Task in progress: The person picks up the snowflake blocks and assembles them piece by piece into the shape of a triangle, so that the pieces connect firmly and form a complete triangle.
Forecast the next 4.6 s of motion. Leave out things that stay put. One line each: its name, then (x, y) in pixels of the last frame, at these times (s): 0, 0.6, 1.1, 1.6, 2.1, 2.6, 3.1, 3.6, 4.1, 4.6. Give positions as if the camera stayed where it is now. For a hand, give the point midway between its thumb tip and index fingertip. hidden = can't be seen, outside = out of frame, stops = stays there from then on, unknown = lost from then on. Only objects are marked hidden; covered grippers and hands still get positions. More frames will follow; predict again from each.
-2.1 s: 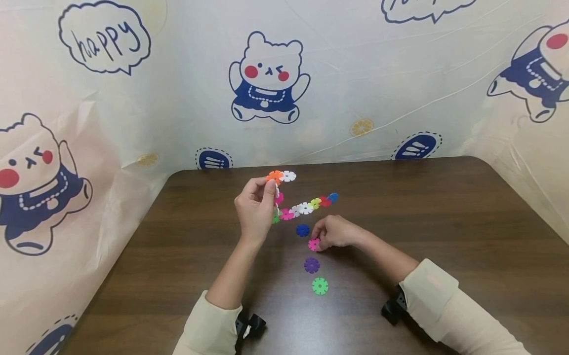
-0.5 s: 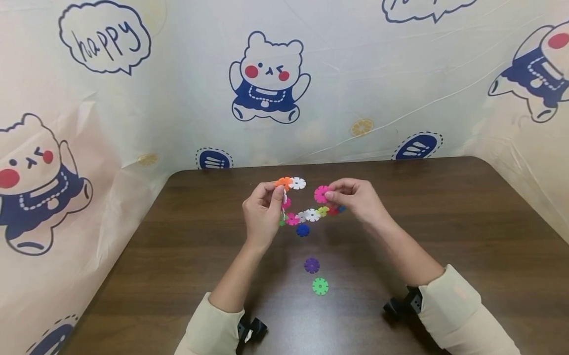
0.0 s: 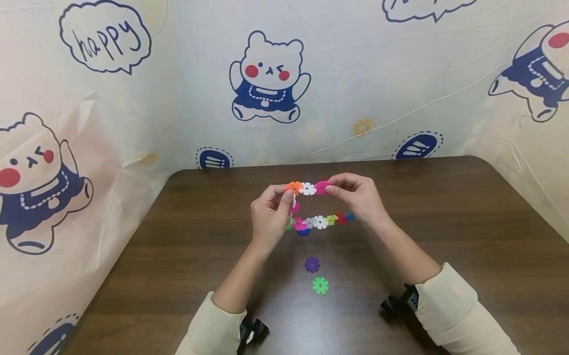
multicolored snowflake block chain: (310, 223) (315, 227) (310, 224) (301, 215) (300, 214) (299, 214) (299, 215) (300, 215) (302, 216) (305, 217)
pink snowflake block: (322, 187) (321, 190) (319, 188) (306, 178) (304, 177) (304, 177) (304, 179) (305, 178) (306, 180) (310, 180)
purple snowflake block: (312, 264) (312, 264) (312, 264) (312, 264) (312, 264) (311, 264) (316, 264) (319, 248) (326, 197) (328, 182)
left hand: (286, 191) (289, 195) (284, 190) (273, 184) (272, 183) (270, 183) (270, 184) (271, 183) (273, 185) (276, 185)
right hand: (318, 187) (317, 189) (316, 189) (308, 216) (304, 256) (304, 263) (309, 261) (310, 242) (322, 196) (325, 183)

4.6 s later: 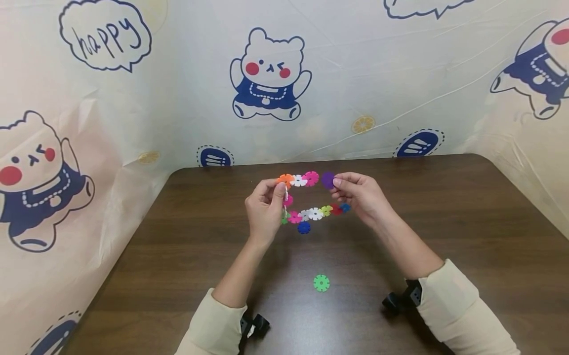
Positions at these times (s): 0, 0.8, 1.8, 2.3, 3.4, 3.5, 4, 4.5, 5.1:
pink snowflake block: (311, 178) (316, 183) (317, 189) (314, 189) (311, 195) (311, 195) (311, 199) (310, 201) (301, 190)
purple snowflake block: (329, 180) (329, 184) (329, 190) (325, 189) (322, 194) (323, 194) (323, 197) (320, 200) (311, 187)
left hand: (277, 183) (282, 186) (283, 189) (282, 189) (299, 199) (300, 199) (303, 207) (303, 209) (291, 195)
right hand: (326, 181) (325, 185) (325, 192) (324, 188) (320, 193) (320, 194) (321, 197) (318, 198) (315, 203)

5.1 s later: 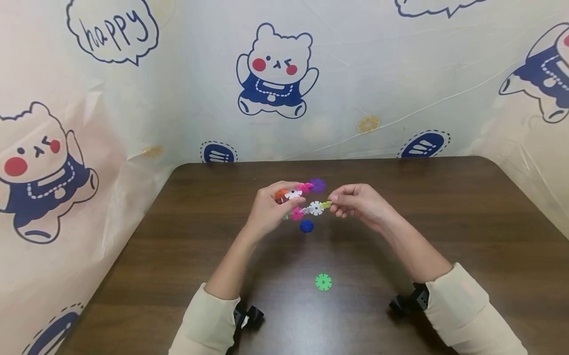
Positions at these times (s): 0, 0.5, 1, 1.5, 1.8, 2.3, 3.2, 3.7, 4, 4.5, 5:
multicolored snowflake block chain: (307, 210) (309, 207) (309, 205) (309, 207) (310, 208) (311, 210) (313, 221) (315, 222) (314, 226) (312, 226) (307, 221)
pink snowflake block: (306, 188) (301, 180) (298, 176) (299, 178) (300, 180) (302, 182) (309, 191) (310, 193) (309, 194) (309, 196) (305, 192)
purple snowflake block: (317, 185) (313, 176) (310, 172) (311, 173) (312, 175) (314, 177) (321, 190) (321, 191) (321, 194) (321, 196) (317, 192)
green snowflake block: (324, 282) (324, 282) (324, 282) (325, 280) (328, 276) (326, 221) (335, 187) (335, 188) (334, 192) (333, 194) (329, 189)
left hand: (296, 194) (290, 185) (287, 181) (289, 182) (289, 183) (292, 187) (298, 196) (299, 198) (299, 199) (299, 200) (294, 197)
right hand: (320, 202) (315, 257) (312, 275) (317, 282) (320, 276) (320, 220) (333, 185) (333, 187) (332, 189) (330, 192) (328, 187)

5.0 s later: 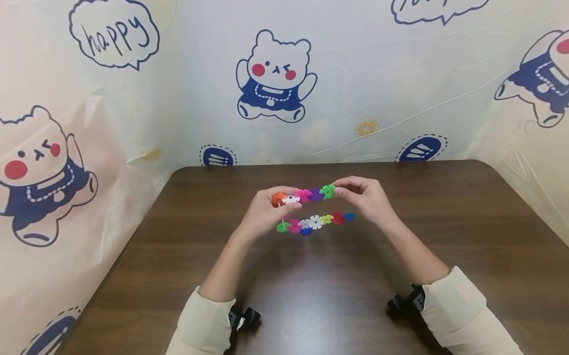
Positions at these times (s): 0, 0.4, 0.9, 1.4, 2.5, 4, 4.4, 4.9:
multicolored snowflake block chain: (306, 224) (297, 207) (295, 199) (295, 199) (296, 203) (297, 212) stops
pink snowflake block: (303, 195) (288, 181) (283, 174) (284, 174) (284, 178) (292, 191) stops
purple snowflake block: (316, 195) (300, 176) (295, 167) (295, 168) (296, 172) (305, 191) stops
green snowflake block: (327, 191) (311, 171) (305, 160) (305, 161) (306, 166) (318, 188) (317, 187) (319, 192)
dark blue snowflake block: (306, 232) (306, 232) (306, 232) (305, 229) (317, 220) (332, 186) stops
left hand: (293, 200) (278, 184) (273, 177) (273, 177) (275, 181) (283, 194) stops
right hand: (326, 190) (319, 198) (300, 219) (298, 228) (312, 216) (329, 185) stops

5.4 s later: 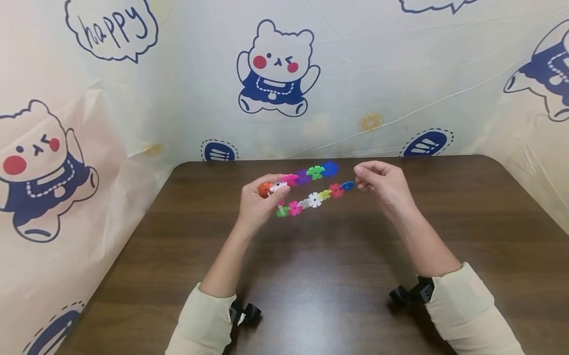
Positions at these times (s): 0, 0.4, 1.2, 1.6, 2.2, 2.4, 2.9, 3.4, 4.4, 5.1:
multicolored snowflake block chain: (304, 204) (311, 196) (327, 212) (331, 217) (327, 220) (327, 221) (326, 223) (319, 224) (317, 228) (321, 230)
pink snowflake block: (290, 180) (283, 171) (293, 197) (295, 209) hidden hidden hidden hidden hidden hidden
purple snowflake block: (302, 177) (295, 166) (297, 188) hidden hidden hidden hidden hidden hidden hidden
green snowflake block: (316, 173) (307, 158) (303, 178) (298, 189) (302, 191) (303, 193) (303, 196) (301, 197) (302, 199) (304, 201)
dark blue snowflake block: (330, 170) (320, 151) (312, 167) (303, 179) (309, 182) (312, 184) (314, 188) stops
left hand: (279, 183) (272, 173) (287, 184) (298, 179) (302, 182) (303, 185) (304, 189) stops
right hand: (346, 170) (346, 175) (338, 168) (328, 171) (320, 174) (320, 175) (319, 179) stops

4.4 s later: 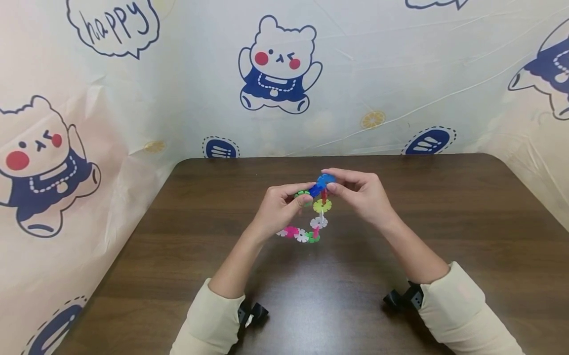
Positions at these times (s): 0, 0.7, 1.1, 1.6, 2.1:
multicolored snowflake block chain: (318, 226) (322, 227) (326, 215) (331, 206) (346, 204)
pink snowflake block: hidden hidden (289, 209) (293, 202) (309, 197)
purple snowflake block: hidden hidden hidden (296, 190) (313, 187)
green snowflake block: (303, 196) (305, 199) (298, 189) (299, 179) (316, 176)
dark blue snowflake block: (316, 190) (315, 189) (299, 175) (301, 166) (319, 166)
left hand: (307, 192) (306, 189) (290, 174) (286, 174) (296, 200)
right hand: (318, 179) (319, 181) (317, 199) (326, 201) (341, 198)

